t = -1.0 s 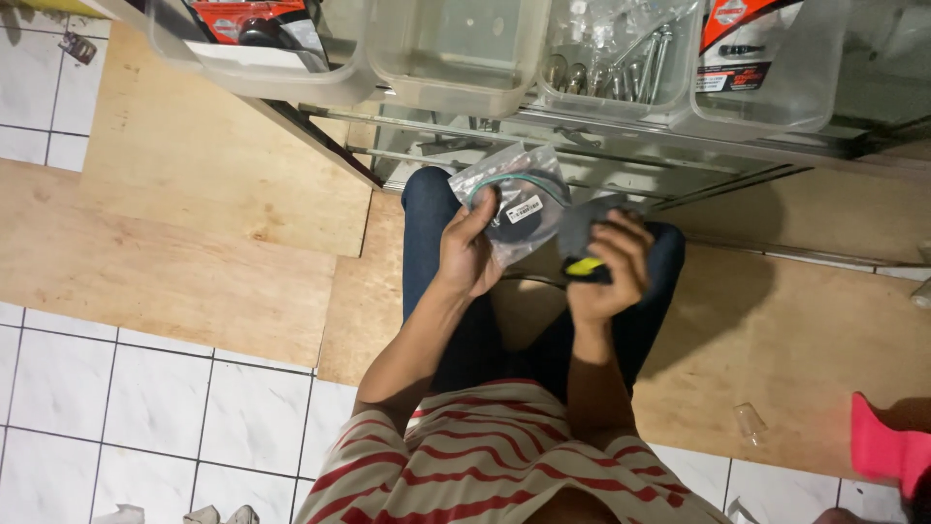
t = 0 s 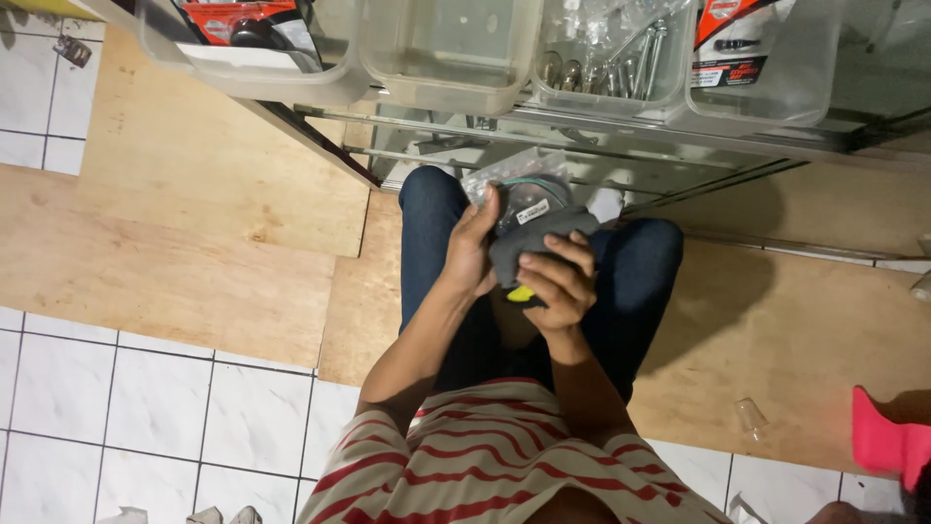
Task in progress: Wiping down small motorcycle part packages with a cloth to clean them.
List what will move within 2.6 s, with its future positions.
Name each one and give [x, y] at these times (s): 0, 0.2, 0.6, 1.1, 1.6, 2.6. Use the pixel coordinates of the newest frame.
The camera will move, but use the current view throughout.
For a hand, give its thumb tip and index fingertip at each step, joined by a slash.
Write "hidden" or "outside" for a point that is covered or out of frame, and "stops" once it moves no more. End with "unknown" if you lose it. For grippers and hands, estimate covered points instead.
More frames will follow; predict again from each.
clear plastic bag with black wired part: [518, 196] [507, 204] [518, 200] [527, 204] [531, 202] [522, 232]
gray cloth with yellow patch: [529, 250] [584, 220] [552, 239] [551, 246] [541, 251] [582, 244]
left hand: [488, 189]/[526, 187] [471, 186]/[508, 178] [496, 195]/[531, 197] [518, 217]/[544, 216] [517, 216]/[542, 210] [503, 217]/[531, 212]
right hand: [518, 275]/[520, 272] [587, 224]/[589, 220] [548, 248]/[557, 250] [545, 261]/[555, 262] [534, 272]/[538, 272] [580, 246]/[589, 251]

